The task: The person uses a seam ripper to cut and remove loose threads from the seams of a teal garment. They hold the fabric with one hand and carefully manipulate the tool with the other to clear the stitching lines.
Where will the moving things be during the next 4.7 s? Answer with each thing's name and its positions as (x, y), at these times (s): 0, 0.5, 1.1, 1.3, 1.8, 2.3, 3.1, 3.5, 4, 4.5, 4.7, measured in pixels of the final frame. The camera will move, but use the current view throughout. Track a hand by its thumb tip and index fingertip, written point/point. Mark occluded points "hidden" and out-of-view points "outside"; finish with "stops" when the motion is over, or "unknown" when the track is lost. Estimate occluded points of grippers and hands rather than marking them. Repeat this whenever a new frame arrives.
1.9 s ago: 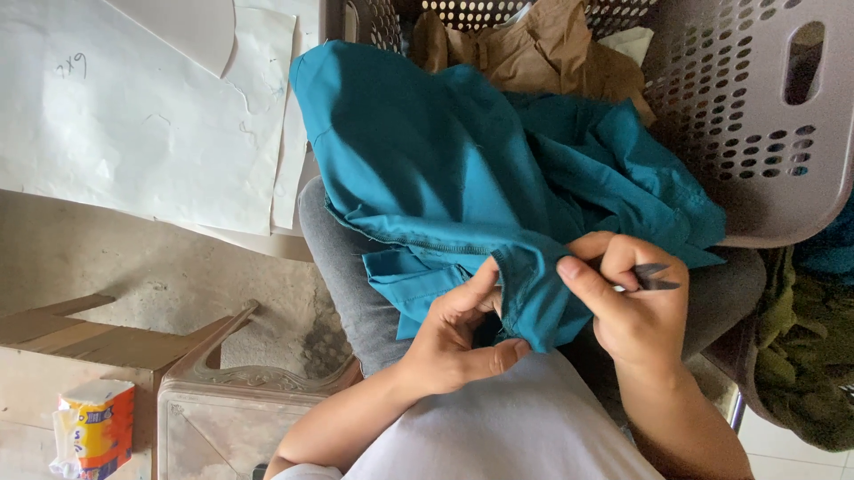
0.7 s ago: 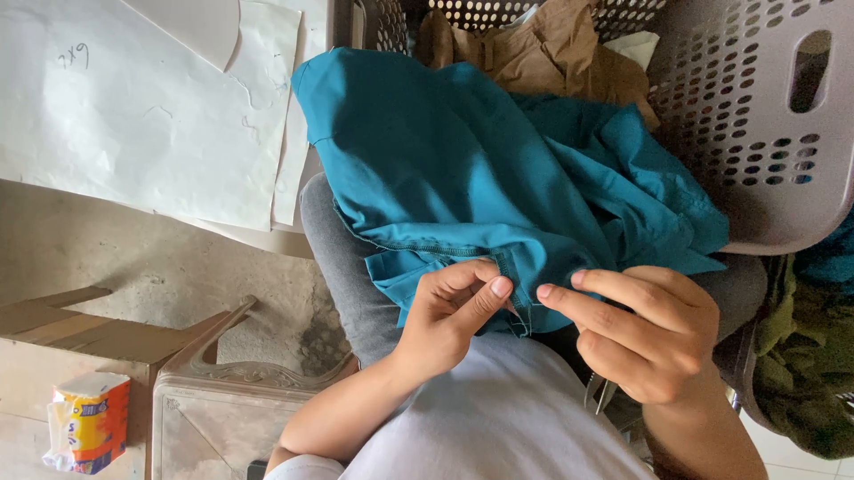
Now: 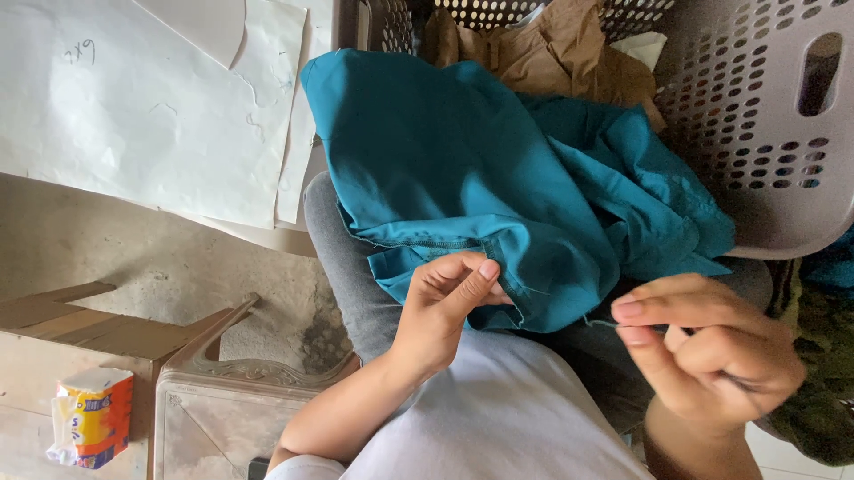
teal garment: (502, 195) (503, 196) (502, 196) (504, 196) (505, 197) (505, 196) (502, 202) (502, 215) (524, 274) (517, 252) (507, 208)
metal thread snips: (721, 371) (619, 347) (644, 330) (708, 323) (630, 335) (642, 336) (620, 345) (644, 398) (633, 361) (653, 192) (644, 161)
left hand: (491, 268)/(499, 277) (503, 279)/(509, 296) (498, 275)/(506, 289) (498, 273)/(509, 287) (503, 276)/(513, 292) (495, 271)/(501, 282) (497, 276)/(498, 287) (487, 285)/(490, 297) (505, 277)/(490, 275) (552, 145)/(582, 117) (569, 163)/(560, 98)
right hand: (629, 325)/(686, 376) (564, 289)/(610, 338) (609, 304)/(634, 329) (642, 275)/(677, 320) (603, 283)/(630, 334) (583, 281)/(630, 333) (570, 298)/(610, 340) (592, 368)/(643, 402) (640, 390)/(608, 350) (631, 193)/(657, 152) (613, 161)/(626, 130)

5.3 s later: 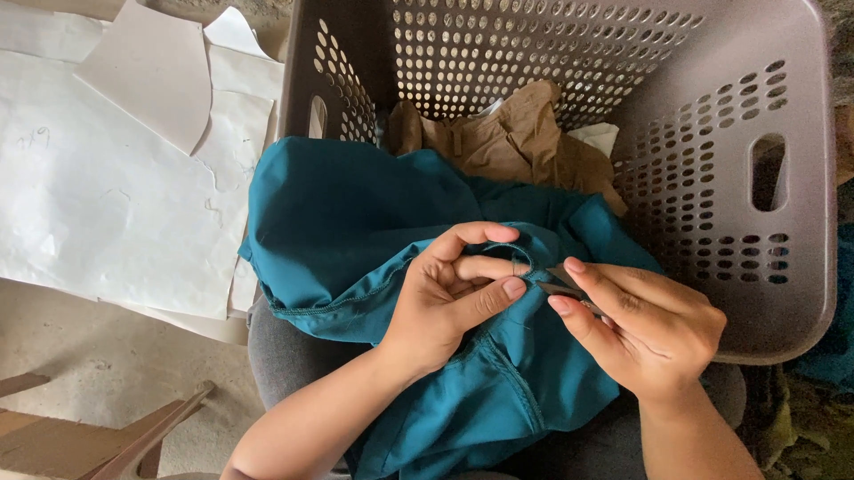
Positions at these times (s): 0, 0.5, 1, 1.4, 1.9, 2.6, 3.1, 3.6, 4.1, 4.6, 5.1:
teal garment: (447, 291) (443, 283) (440, 287) (453, 292) (456, 298) (458, 304) (449, 294) (441, 280) (439, 278) (451, 285) (463, 290)
metal thread snips: (576, 289) (554, 286) (614, 312) (613, 300) (785, 278) (704, 296) (605, 294) (561, 295) (551, 289) (593, 302) (594, 295)
left hand: (515, 290)/(514, 233) (507, 285)/(505, 238) (505, 288)/(502, 244) (523, 310)/(520, 248) (517, 289)/(522, 239) (537, 331)/(523, 226) (518, 303)/(524, 238) (509, 292)/(521, 240) (512, 298)/(522, 242) (508, 288)/(519, 245) (502, 277)/(515, 245)
right hand: (560, 294)/(573, 264) (554, 291)/(561, 270) (563, 313)/(584, 268) (575, 272)/(573, 273) (752, 258)/(728, 263) (645, 274)/(643, 280) (598, 315)/(598, 254) (558, 302)/(563, 283) (548, 297)/(554, 276) (533, 311)/(560, 273) (535, 305)/(545, 264)

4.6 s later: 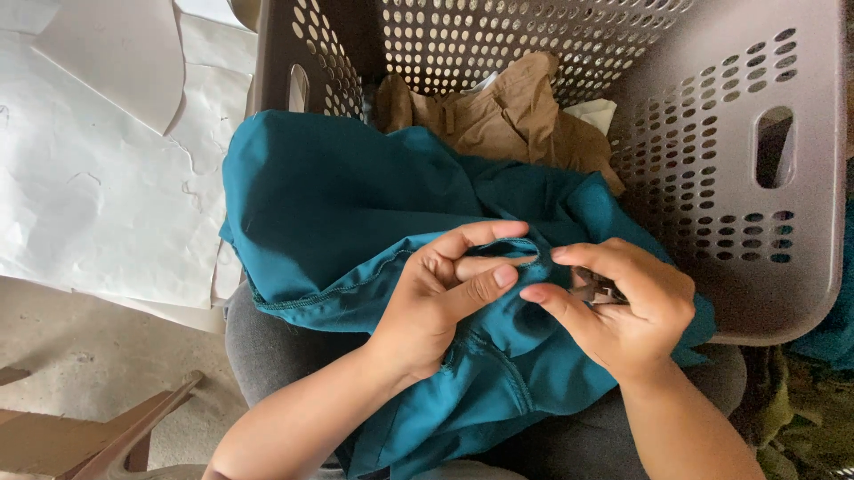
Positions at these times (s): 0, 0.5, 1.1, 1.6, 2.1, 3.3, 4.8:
metal thread snips: (600, 288) (601, 280) (639, 279) (563, 327) (640, 291) (578, 304) (629, 302)
left hand: (510, 274)/(520, 227) (503, 262)/(516, 227) (530, 320)/(519, 259) (535, 313)/(534, 271) (526, 300)/(537, 278) (530, 293)/(542, 274) (521, 303)/(528, 284)
right hand: (536, 298)/(565, 257) (538, 292)/(548, 248) (597, 253)/(586, 247) (560, 291)/(547, 283) (612, 276)/(593, 282) (548, 269)/(543, 270) (606, 318)/(603, 273)

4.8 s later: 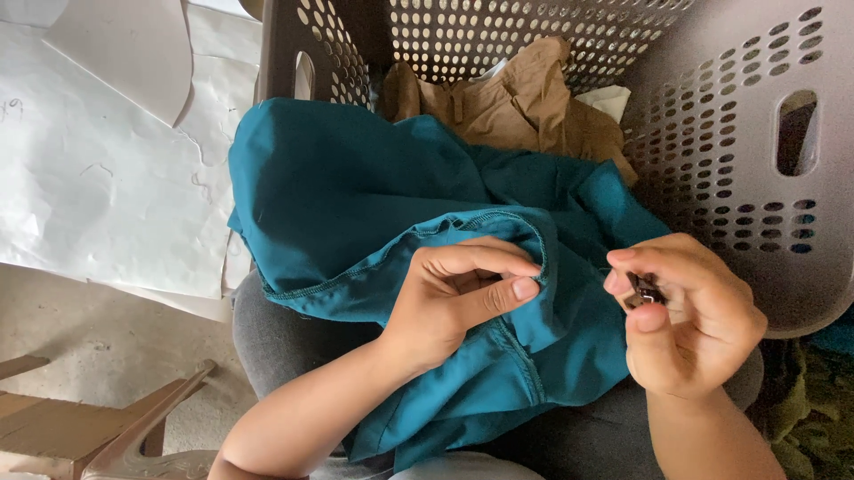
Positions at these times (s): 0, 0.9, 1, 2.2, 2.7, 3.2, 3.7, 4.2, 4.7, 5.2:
metal thread snips: (642, 292) (599, 285) (628, 281) (565, 280) (602, 281) (657, 257) (662, 249) (615, 249) (598, 266) (584, 316)
left hand: (529, 293)/(536, 273) (536, 303)/(543, 254) (536, 300)/(545, 257) (536, 296)/(545, 273) (535, 292)/(547, 275) (527, 338)/(533, 306) (522, 326)/(535, 310) (547, 400)/(580, 361) (513, 257)/(521, 242) (497, 257)/(497, 258)
right hand: (617, 308)/(615, 262) (558, 259)/(565, 256) (578, 254)/(579, 255) (572, 289)/(576, 267) (564, 304)/(566, 228) (618, 242)/(608, 259) (633, 235)/(612, 255) (612, 270)/(601, 208) (579, 281)/(587, 232) (544, 322)/(600, 303)

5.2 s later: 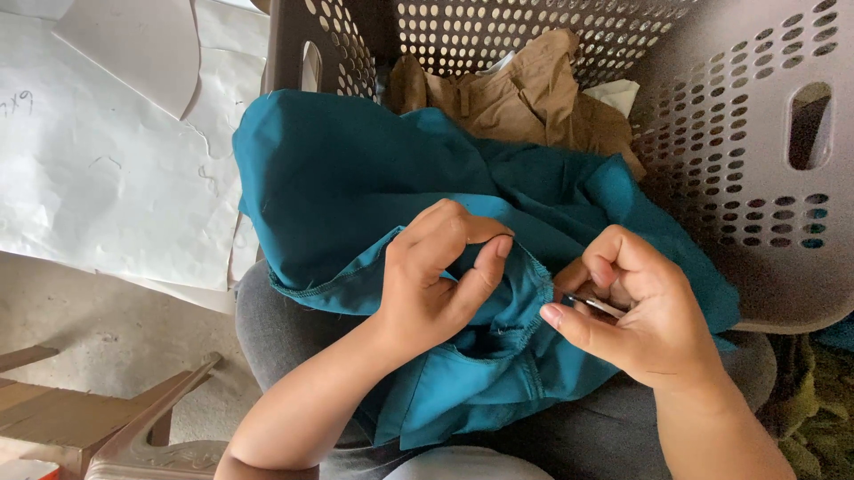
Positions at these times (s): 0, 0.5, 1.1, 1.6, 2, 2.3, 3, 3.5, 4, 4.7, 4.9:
metal thread snips: (590, 305) (598, 287) (645, 231) (623, 228) (617, 227) (616, 227) (621, 227) (659, 255) (670, 227) (661, 303) (622, 377)
left hand: (503, 244)/(504, 245) (504, 237)/(498, 247) (513, 345)/(510, 322) (599, 464)/(632, 428) (541, 305)/(528, 264) (537, 292)/(535, 285) (376, 201)/(367, 131) (460, 230)/(454, 241) (418, 201)/(445, 230) (448, 229)/(454, 232) (454, 226)/(455, 230)
right hand: (550, 312)/(606, 292) (536, 307)/(546, 279) (595, 233)/(600, 239) (593, 223)/(586, 213) (591, 224)/(580, 218) (589, 224)/(582, 221) (597, 229)/(590, 214) (622, 252)/(605, 258) (643, 221)/(619, 210) (627, 299)/(621, 300) (535, 336)/(604, 352)

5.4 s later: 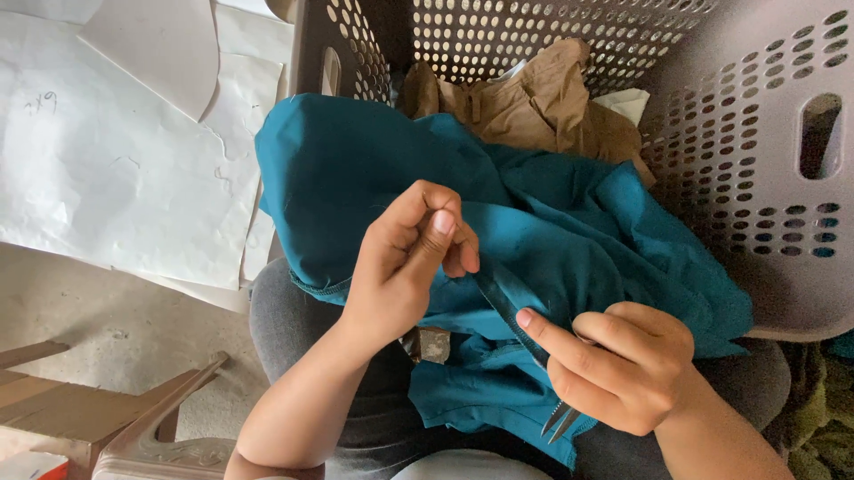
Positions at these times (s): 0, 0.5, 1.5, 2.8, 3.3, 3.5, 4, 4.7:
teal garment: (486, 253) (488, 250) (488, 245) (487, 247) (496, 253) (501, 256) (498, 264) (500, 266)
metal thread snips: (563, 416) (606, 301) (523, 295) (573, 280) (625, 280) (649, 326) (699, 324) (669, 372)
left hand: (450, 215)/(458, 237) (485, 248)/(493, 270) (472, 235)/(478, 257) (117, 272)/(59, 241) (504, 344)/(486, 351) (503, 347)/(473, 372) (477, 347)/(515, 361) (480, 348)/(520, 345)
right hand: (535, 341)/(570, 365) (541, 288)/(537, 279) (530, 305)/(513, 282) (523, 275)/(575, 284) (565, 263)/(614, 289) (574, 317)/(625, 319) (597, 294)/(663, 342) (568, 347)/(641, 373)

